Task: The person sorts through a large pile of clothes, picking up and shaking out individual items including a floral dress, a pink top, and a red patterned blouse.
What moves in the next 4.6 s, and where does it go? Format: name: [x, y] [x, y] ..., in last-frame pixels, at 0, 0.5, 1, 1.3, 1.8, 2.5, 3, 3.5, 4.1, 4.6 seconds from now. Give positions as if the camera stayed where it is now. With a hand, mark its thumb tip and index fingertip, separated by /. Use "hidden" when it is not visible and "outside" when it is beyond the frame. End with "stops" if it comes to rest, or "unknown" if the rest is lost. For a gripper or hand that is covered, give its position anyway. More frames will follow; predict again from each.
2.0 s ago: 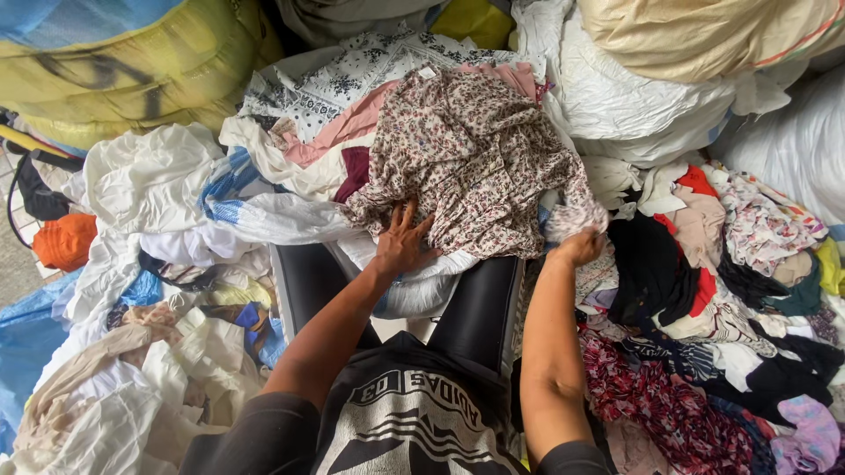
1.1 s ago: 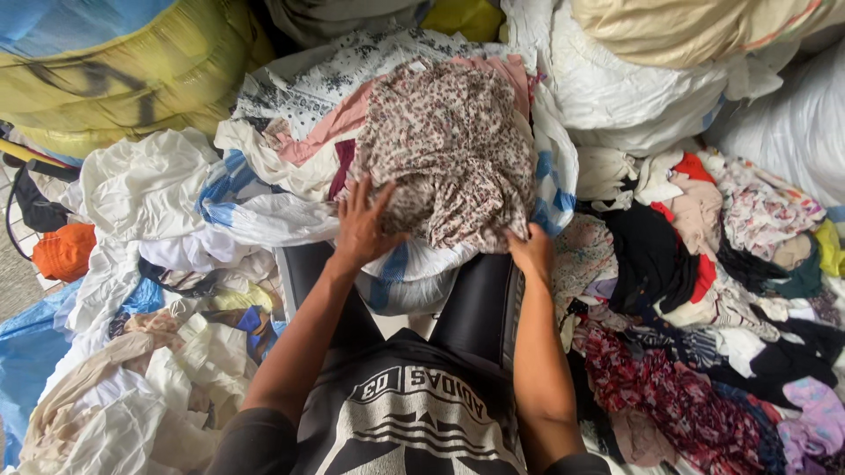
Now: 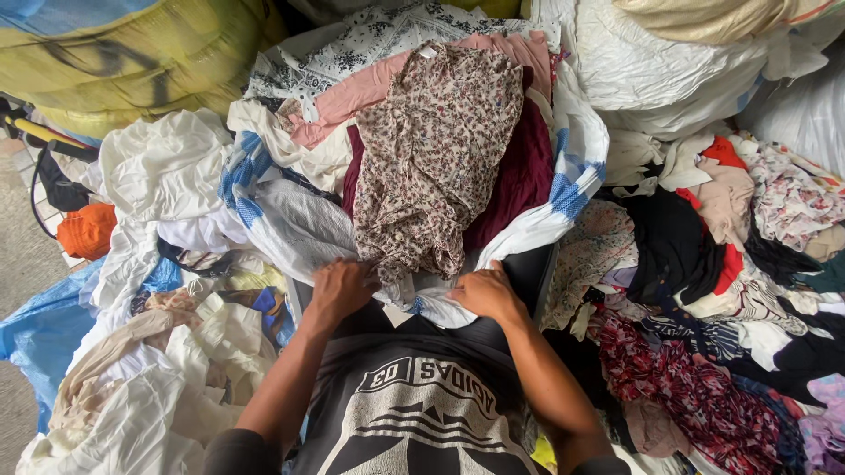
beige small-floral garment: [433, 158] [449, 170] [430, 184] [424, 189] [424, 180] [438, 179] stops
white multicolor floral dress: [591, 253] [591, 253] [591, 253] [591, 253] [591, 253] [593, 258] [582, 280] [618, 288] [670, 392] [554, 280]
white and blue woven sack: [422, 301] [407, 294] stops
left hand: [374, 287]/[366, 279] [417, 232]/[426, 210] [420, 212]/[431, 164] [419, 215]/[417, 170] [421, 203]/[418, 161] [420, 226]/[413, 184] [507, 263]/[518, 235] [599, 341]/[637, 344] [630, 235]/[648, 220] unknown
right hand: [447, 292]/[458, 293] [436, 237]/[440, 231] [439, 200]/[448, 174] [436, 194]/[442, 193] [435, 181]/[441, 175] [574, 281]/[586, 285] [622, 311]/[614, 311] [597, 348]/[590, 342] outside unknown

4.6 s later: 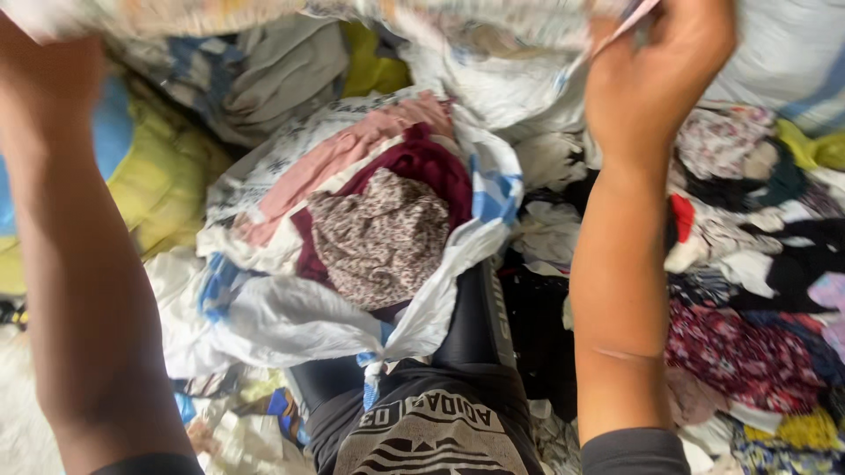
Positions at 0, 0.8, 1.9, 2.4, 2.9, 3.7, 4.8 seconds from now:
white multicolor floral dress: [496, 270] [318, 192] [323, 213] [322, 212] stops

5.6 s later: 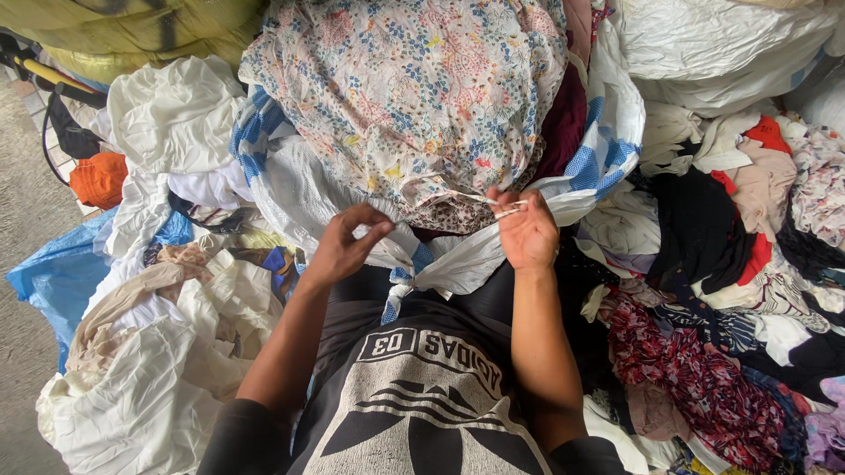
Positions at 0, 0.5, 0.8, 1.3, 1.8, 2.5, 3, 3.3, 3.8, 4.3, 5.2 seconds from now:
white multicolor floral dress: [409, 99] [415, 71] [415, 68] [409, 73] [403, 79] [401, 92] [422, 123] [425, 133] [469, 164] [592, 238] [440, 98]
left hand: [393, 227]/[394, 228] [450, 205]/[458, 196] [469, 201]/[473, 188] [458, 195]/[456, 197] [453, 192]/[459, 187] [408, 217]/[391, 184] [412, 242]/[406, 225] [384, 251]/[386, 232] [412, 271]/[415, 266] [478, 263]/[494, 268] [401, 192]/[377, 185]
right hand: [530, 197]/[520, 211] [452, 190]/[455, 181] [444, 201]/[449, 196] [469, 189]/[462, 185] [461, 193]/[451, 190] [505, 193]/[504, 169] [572, 225]/[571, 218] [556, 256]/[556, 249] [743, 266]/[735, 257] [725, 141]/[738, 123] [547, 137]/[575, 126]

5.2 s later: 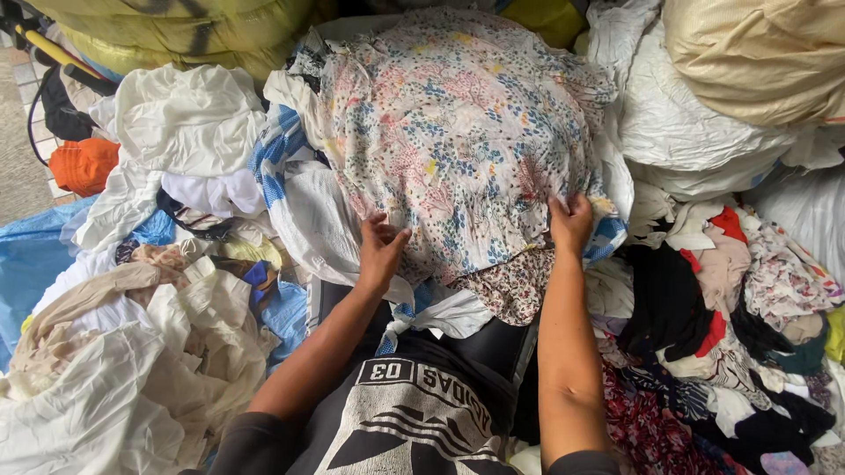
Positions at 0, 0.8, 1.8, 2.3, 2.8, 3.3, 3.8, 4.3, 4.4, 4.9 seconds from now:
beige small-floral garment: [512, 284] [512, 284] [512, 284] [491, 252] [505, 231] [472, 257] stops
white multicolor floral dress: [456, 145] [492, 188] [474, 144] [472, 144] [467, 148] [452, 153] [471, 162] stops
red patterned blouse: [650, 416] [650, 416] [650, 416] [650, 416] [650, 416] [650, 416] [650, 416] [650, 416] [650, 416] [683, 455]
white and blue woven sack: [422, 310] [422, 310] [422, 310] [422, 310] [422, 310] [422, 310] [434, 278] [489, 320] stops
left hand: [409, 229]/[385, 217] [394, 303]/[399, 305] [384, 250]/[378, 225] [377, 241]/[379, 232] [445, 271]/[443, 249] [367, 316]/[382, 286] [401, 224]/[424, 209] [399, 230]/[406, 229] [390, 233]/[397, 230] [443, 282]/[457, 274]
right hand: [548, 197]/[573, 192] [680, 297]/[693, 300] [541, 167]/[554, 147] [531, 289]/[537, 277] [435, 236]/[439, 216] [457, 200]/[465, 178] [482, 233]/[481, 219] [529, 281]/[536, 274] [549, 301]/[555, 297] [579, 367]/[606, 378]

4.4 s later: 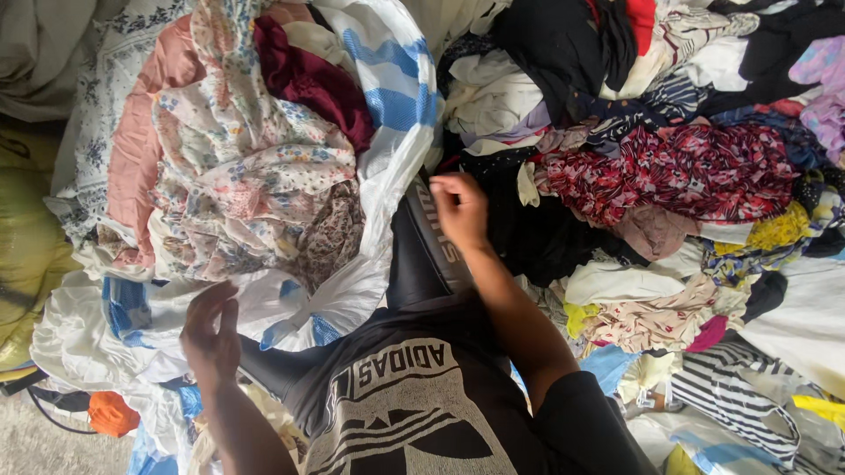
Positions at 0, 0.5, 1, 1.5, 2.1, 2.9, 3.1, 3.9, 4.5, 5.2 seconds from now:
red patterned blouse: [667, 172] [678, 171] [700, 170] [594, 177] [684, 185] [564, 99] [520, 91] [219, 156] [187, 187] [174, 201]
left hand: [233, 299]/[235, 292] [293, 300]/[292, 284] [312, 302]/[312, 285] [443, 253]/[457, 231] [513, 155]/[522, 121] [424, 33]/[453, 33] [322, 113]/[341, 65] [224, 343]/[223, 340] [191, 361]/[200, 341] [170, 360]/[163, 364]
right hand: [432, 185]/[431, 178] [546, 181]/[576, 164] [603, 185]/[600, 183] [527, 223]/[526, 212] outside [735, 110]/[742, 84] [705, 13]/outside [232, 256]/[220, 255] [292, 299]/[287, 292] [277, 294]/[279, 287]

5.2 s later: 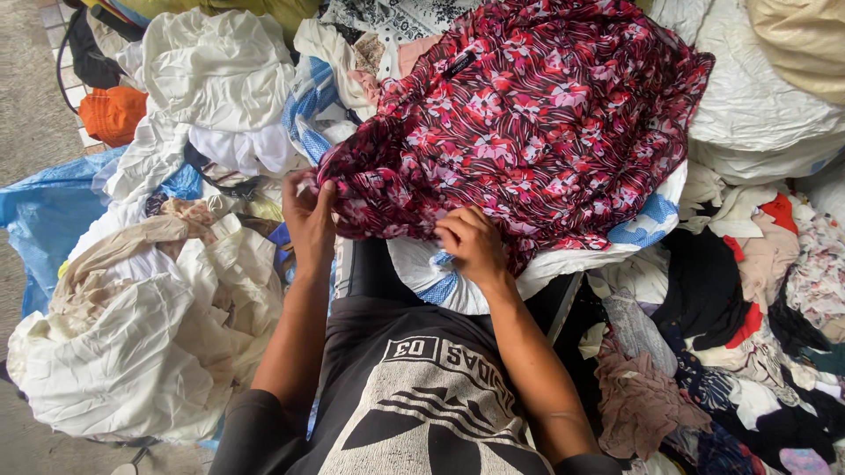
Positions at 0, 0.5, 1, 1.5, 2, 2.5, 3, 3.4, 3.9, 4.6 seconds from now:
red patterned blouse: [528, 132] [541, 121] [570, 128] [567, 130] [559, 133] [572, 140] [546, 147] [521, 168] [502, 172] [420, 120]
left hand: [329, 180]/[317, 175] [382, 157]/[385, 143] [442, 144]/[434, 165] [432, 113]/[421, 134] [402, 113]/[399, 106] [442, 154]/[434, 149] [419, 222]/[425, 223] [337, 265]/[340, 279] [272, 251]/[268, 219] outside
right hand: [435, 228]/[438, 224] [530, 175]/[520, 174] [491, 182]/[487, 169] [578, 183]/[585, 166] [650, 183]/[642, 176] [715, 223]/[717, 225] [631, 290]/[633, 280] [589, 111]/[584, 112] [559, 65]/[552, 55] [683, 226]/[684, 212]

